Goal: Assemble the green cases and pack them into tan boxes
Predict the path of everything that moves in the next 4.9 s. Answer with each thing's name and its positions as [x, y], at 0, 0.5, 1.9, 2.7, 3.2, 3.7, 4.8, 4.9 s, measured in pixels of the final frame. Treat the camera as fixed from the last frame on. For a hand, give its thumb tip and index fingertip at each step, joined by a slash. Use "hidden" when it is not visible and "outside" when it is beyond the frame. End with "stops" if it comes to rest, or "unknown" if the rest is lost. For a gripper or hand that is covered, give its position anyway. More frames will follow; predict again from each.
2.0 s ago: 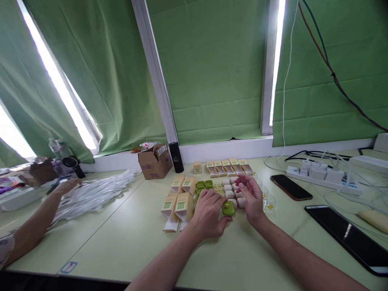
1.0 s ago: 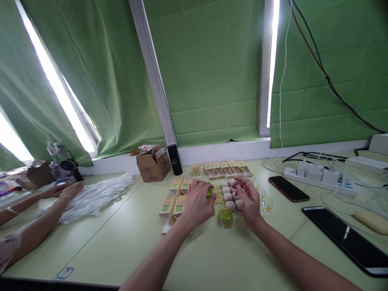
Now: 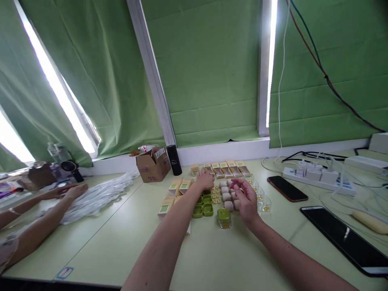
small tan box with green label: [208, 169] [206, 165] [214, 189] [215, 195] [206, 190] [209, 191] [212, 196] [212, 196]
left hand: [215, 183]/[213, 177] [207, 174]/[210, 170] [207, 191]/[209, 178] [209, 201]/[204, 188] [205, 190]/[198, 179] [208, 195]/[206, 184] [214, 195]/[213, 188] [214, 196]/[213, 188]
right hand: [234, 185]/[232, 182] [233, 183]/[231, 181] [223, 191]/[223, 180] [226, 199]/[221, 183] [224, 198]/[219, 184] [224, 194]/[218, 184] [220, 195]/[218, 185] [220, 194]/[218, 185]

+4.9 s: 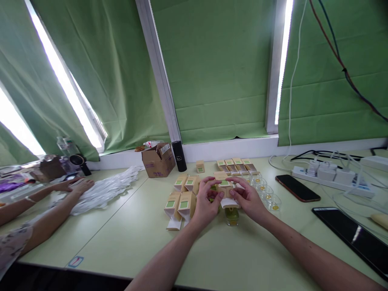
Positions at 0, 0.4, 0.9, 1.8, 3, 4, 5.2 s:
green case with clear cover: [232, 216] [232, 216] [232, 216] [232, 216] [232, 216] [233, 213] [242, 184]
small tan box with green label: [226, 191] [227, 189] [223, 185] [222, 185] [221, 182] [214, 178] [229, 217]
left hand: [223, 192]/[222, 183] [230, 207]/[223, 177] [221, 192]/[218, 181] [221, 190]/[217, 183] [218, 190]/[219, 182] [214, 183]/[208, 173] [224, 225]/[221, 201]
right hand: [230, 191]/[227, 181] [232, 187]/[229, 178] [232, 191]/[227, 181] [228, 196]/[226, 183] [229, 191]/[225, 181] [233, 202]/[229, 202] [242, 186]/[239, 178]

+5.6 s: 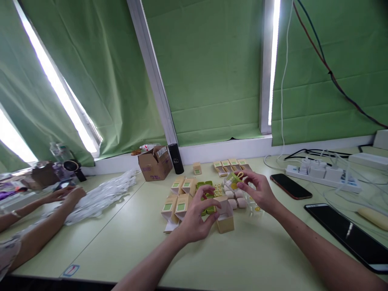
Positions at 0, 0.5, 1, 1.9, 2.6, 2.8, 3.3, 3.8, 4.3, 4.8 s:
green case with clear cover: [235, 180] [228, 187] [222, 198] [226, 194] [223, 208] [222, 212] [221, 215] stops
left hand: [217, 213]/[220, 210] [215, 207]/[221, 208] [218, 205]/[220, 200] [210, 214]/[215, 193] [211, 216]/[215, 193] [211, 215]/[215, 193] [211, 215]/[214, 193] [212, 215]/[214, 193] [213, 208]/[215, 194] [218, 213]/[214, 196]
right hand: [236, 182]/[234, 176] [234, 189]/[229, 180] [227, 202]/[222, 191] [230, 197]/[225, 191] [227, 213]/[224, 206] [227, 217]/[223, 210] [226, 210]/[226, 215] [226, 213]/[226, 220] [231, 194]/[227, 195] [230, 202]/[224, 189]

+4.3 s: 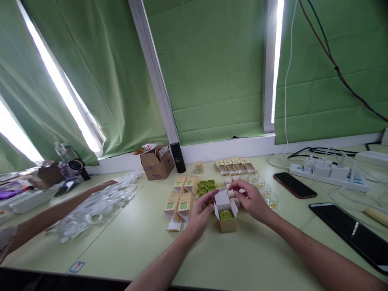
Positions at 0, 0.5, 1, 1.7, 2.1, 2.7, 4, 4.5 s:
left hand: [215, 206]/[218, 192] [221, 211]/[217, 194] [222, 212]/[217, 196] [221, 212]/[214, 197] [220, 212]/[220, 209] [220, 217]/[221, 217] [211, 209]/[219, 206] [211, 211]/[216, 213]
right hand: [234, 192]/[230, 193] [233, 200]/[227, 187] [229, 204]/[226, 187] [228, 207]/[225, 195] [234, 207]/[228, 205] [232, 214]/[233, 217] [235, 217]/[225, 202] [239, 206]/[229, 196]

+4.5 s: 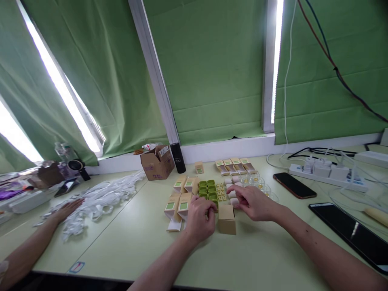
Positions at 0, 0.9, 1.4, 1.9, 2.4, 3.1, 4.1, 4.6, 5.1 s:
small tan box with green label: [227, 219] [229, 218] [230, 218] [228, 210] [201, 162] [201, 163] [200, 168] stops
left hand: [211, 211]/[217, 213] [214, 214]/[218, 217] [226, 220]/[228, 202] [224, 211]/[234, 194] [203, 168]/[206, 160] [202, 176]/[205, 167] [206, 177]/[206, 172] [203, 173]/[207, 170] [212, 211]/[213, 213]
right hand: [240, 206]/[229, 196] [241, 198]/[231, 191] [243, 190]/[234, 183] [241, 189]/[234, 182] [240, 188]/[233, 181] [238, 189]/[232, 183] [237, 191]/[230, 184] [235, 194]/[231, 195] [232, 204]/[231, 210]

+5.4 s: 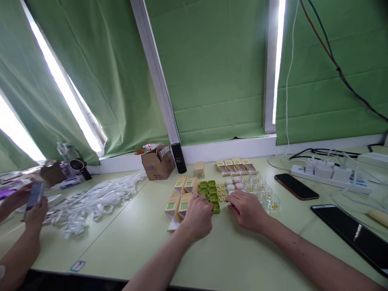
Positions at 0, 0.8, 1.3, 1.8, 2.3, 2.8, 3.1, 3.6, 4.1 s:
green case shell: [215, 208] [224, 197] [227, 190] [224, 192] [220, 192] [214, 187] stops
left hand: [209, 214]/[210, 219] [215, 205]/[222, 198] [221, 189]/[221, 187] [219, 198]/[221, 182] [222, 199]/[220, 185] [219, 196]/[211, 181] stops
right hand: [232, 206]/[228, 205] [229, 204]/[227, 188] [230, 195]/[228, 182] [228, 197]/[226, 189] [229, 195]/[226, 194] [230, 210]/[227, 209] [230, 209]/[227, 208] [228, 206]/[224, 206] [228, 202]/[225, 203]

